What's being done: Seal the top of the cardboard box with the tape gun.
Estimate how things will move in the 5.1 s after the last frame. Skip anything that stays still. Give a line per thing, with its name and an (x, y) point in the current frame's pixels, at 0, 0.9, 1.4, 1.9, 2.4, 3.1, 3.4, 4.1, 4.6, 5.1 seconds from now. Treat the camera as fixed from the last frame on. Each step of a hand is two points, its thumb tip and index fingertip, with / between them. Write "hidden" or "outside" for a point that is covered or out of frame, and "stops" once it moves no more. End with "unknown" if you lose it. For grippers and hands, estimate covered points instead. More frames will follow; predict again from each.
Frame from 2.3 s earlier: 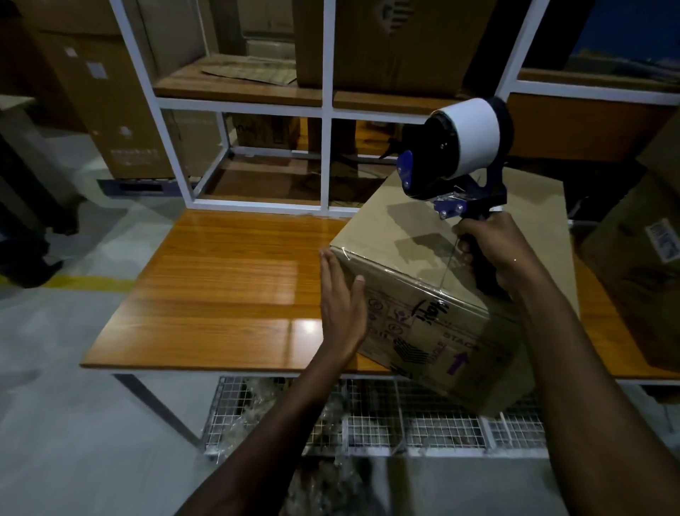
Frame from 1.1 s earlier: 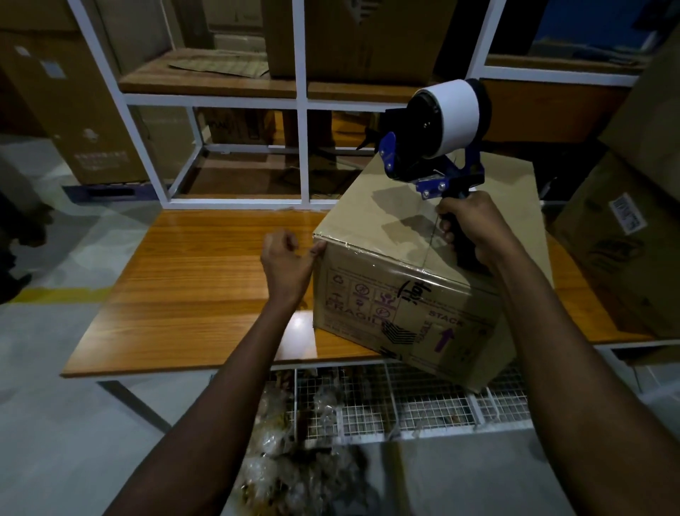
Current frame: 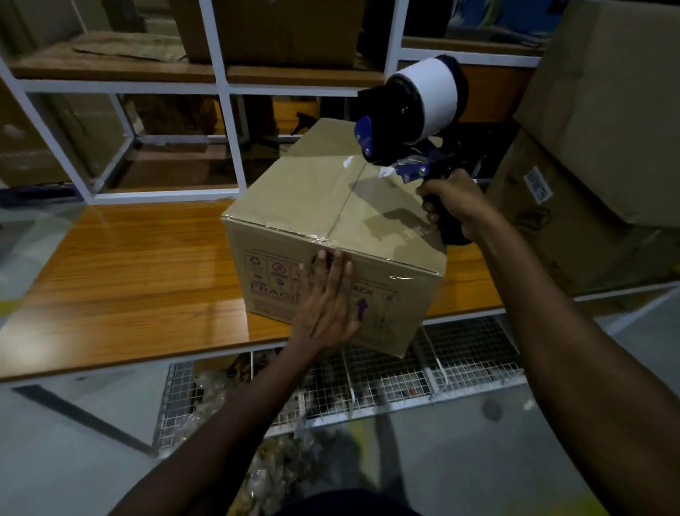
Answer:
cardboard box with purple Happilo logo: (336, 234) (336, 234) (336, 234) (336, 234) (336, 234) (354, 235) (312, 234) (272, 241) (287, 237) (323, 243)
blue and black tape gun: (416, 138) (422, 148) (432, 156) (421, 159) (423, 157) (418, 125) (377, 121) (533, 146) (501, 155) (359, 190)
left hand: (359, 308)/(345, 255) (454, 323)/(432, 283) (443, 278)/(410, 282) (414, 296)/(384, 246) (422, 286)/(390, 246) (405, 288)/(396, 236) (201, 288)/(183, 231) (457, 250)/(412, 211) (433, 259)/(408, 235) (232, 302)/(240, 254)
right hand: (419, 190)/(430, 193) (424, 198)/(431, 204) (431, 204)/(439, 210) (426, 207)/(430, 214) (424, 204)/(438, 209) (409, 178)/(412, 182) (373, 176)/(385, 181) (515, 194)/(525, 199) (490, 204)/(495, 207) (358, 244)/(370, 247)

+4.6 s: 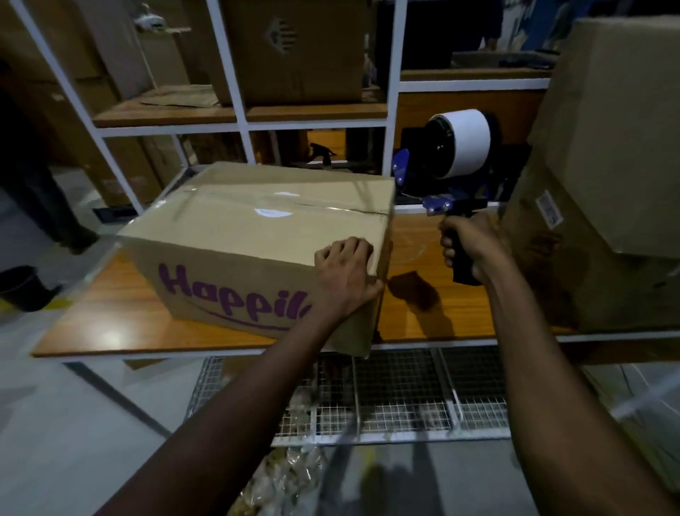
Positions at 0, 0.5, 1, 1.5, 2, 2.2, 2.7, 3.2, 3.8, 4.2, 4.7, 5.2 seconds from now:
cardboard box with purple Happilo logo: (268, 253) (297, 260) (273, 253) stops
blue and black tape gun: (448, 181) (301, 213) (253, 204) (240, 211) (240, 208) (232, 208) (232, 212) (232, 216) (204, 194) (197, 195) (214, 221) (212, 222)
left hand: (385, 279)/(367, 255) (201, 305)/(211, 265) (177, 276)/(179, 240) (183, 211)/(181, 189) (171, 221)/(178, 225) (160, 215)/(162, 223) (183, 247)/(201, 233) (174, 230)/(176, 235) (131, 231)/(136, 239) (139, 251)/(149, 259) (153, 255)/(156, 269) (160, 267)/(167, 291)
right hand: (442, 227)/(444, 230) (303, 261)/(308, 263) (243, 247)/(250, 253) (224, 256)/(239, 263) (224, 254)/(243, 261) (216, 254)/(236, 260) (232, 262)/(239, 264) (233, 273)/(242, 269) (224, 240)/(230, 234) (227, 232)/(232, 228) (249, 249)/(249, 246) (248, 250)/(249, 249)

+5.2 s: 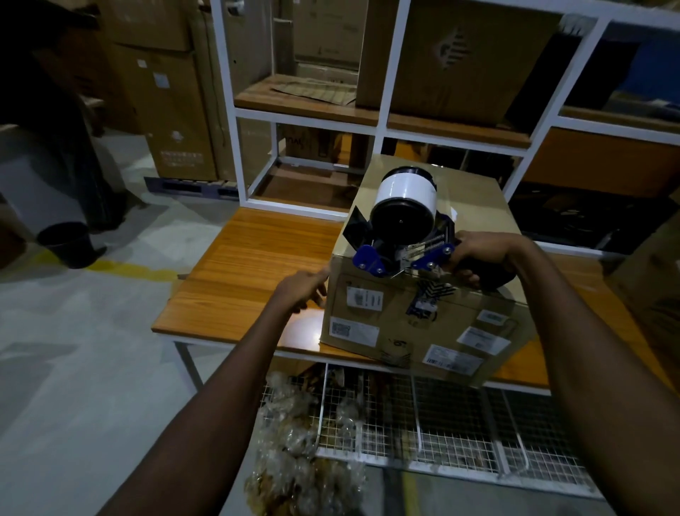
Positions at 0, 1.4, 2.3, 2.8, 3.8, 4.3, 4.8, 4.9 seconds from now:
blue and black tape gun: (409, 234) (475, 254) (536, 270) (591, 295) (579, 337) (567, 332) (548, 370) (564, 360)
left hand: (329, 267)/(326, 293) (338, 275)/(332, 252) (413, 287)/(410, 273) (411, 294)/(414, 274) (474, 316)/(483, 289) stops
right hand: (445, 270)/(454, 270) (518, 292)/(531, 292) (573, 312)/(573, 313) (612, 344)/(625, 340) (599, 381)/(598, 367) (574, 367)/(586, 368) (574, 408)/(568, 394) (575, 410)/(580, 407)

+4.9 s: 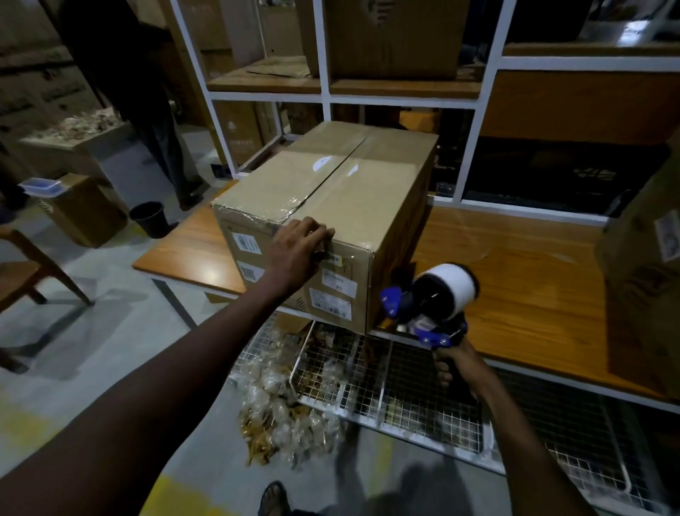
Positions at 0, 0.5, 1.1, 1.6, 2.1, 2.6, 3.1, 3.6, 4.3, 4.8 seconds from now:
blue and black tape gun: (433, 311) (438, 186) (273, 130) (273, 135) (276, 133) (275, 133) (274, 135) (273, 133) (274, 130) (330, 140)
left hand: (321, 257)/(327, 232) (321, 259)/(326, 224) (185, 217)/(193, 204) (221, 236)/(223, 220) (209, 217)/(217, 222) (215, 198)/(222, 222) (219, 207)/(213, 219) (222, 220)/(212, 242) (261, 235)/(274, 248) (318, 243)/(337, 249)
right hand: (435, 359)/(435, 355) (424, 237)/(427, 241) (290, 174)/(291, 172) (288, 178)/(290, 175) (290, 177)/(291, 175) (289, 178)/(290, 175) (289, 178)/(290, 174) (288, 178)/(290, 174) (292, 179)/(294, 176) (354, 188)/(360, 184)

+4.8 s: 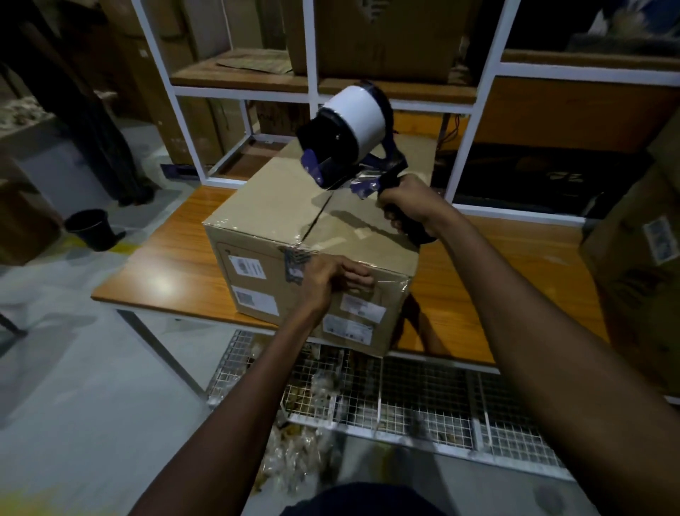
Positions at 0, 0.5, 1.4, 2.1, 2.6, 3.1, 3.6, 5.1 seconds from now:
blue and black tape gun: (355, 151) (341, 165) (344, 156) (353, 150) (354, 150) (353, 149) (367, 146) (499, 298)
left hand: (343, 268)/(366, 274) (420, 292)/(397, 295) (411, 287)/(397, 293) (406, 286)/(384, 267) (413, 286)/(377, 269) (411, 285)/(379, 270) (417, 286)/(387, 265) (420, 286)/(416, 232)
right hand: (380, 205)/(391, 201) (376, 212)/(385, 211) (382, 207)/(390, 205) (383, 204)/(389, 205) (382, 202)/(387, 206) (383, 203)/(389, 205) (390, 201)/(400, 204) (512, 335)/(528, 334)

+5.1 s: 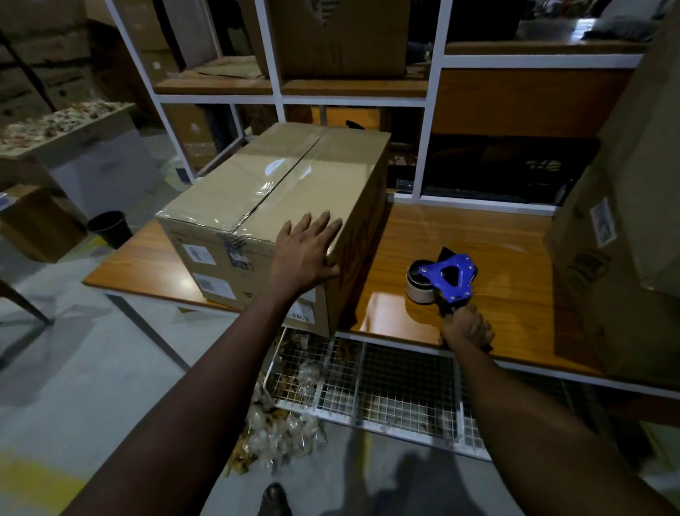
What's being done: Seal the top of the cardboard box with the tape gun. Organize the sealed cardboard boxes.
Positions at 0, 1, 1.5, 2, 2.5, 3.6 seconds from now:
cardboard box with purple Happilo logo: (282, 221) (256, 219) (235, 223) (216, 224) (208, 219) (274, 189)
left hand: (339, 266)/(336, 216) (271, 223)/(272, 202) (184, 222)/(186, 207) (163, 280)/(178, 240) (171, 242)/(190, 203) (284, 229)/(278, 179)
right hand: (449, 317)/(467, 316) (316, 209)/(333, 204) (286, 219)/(305, 215) (251, 220)/(278, 214) (171, 246)/(197, 221) (316, 228)/(341, 176)

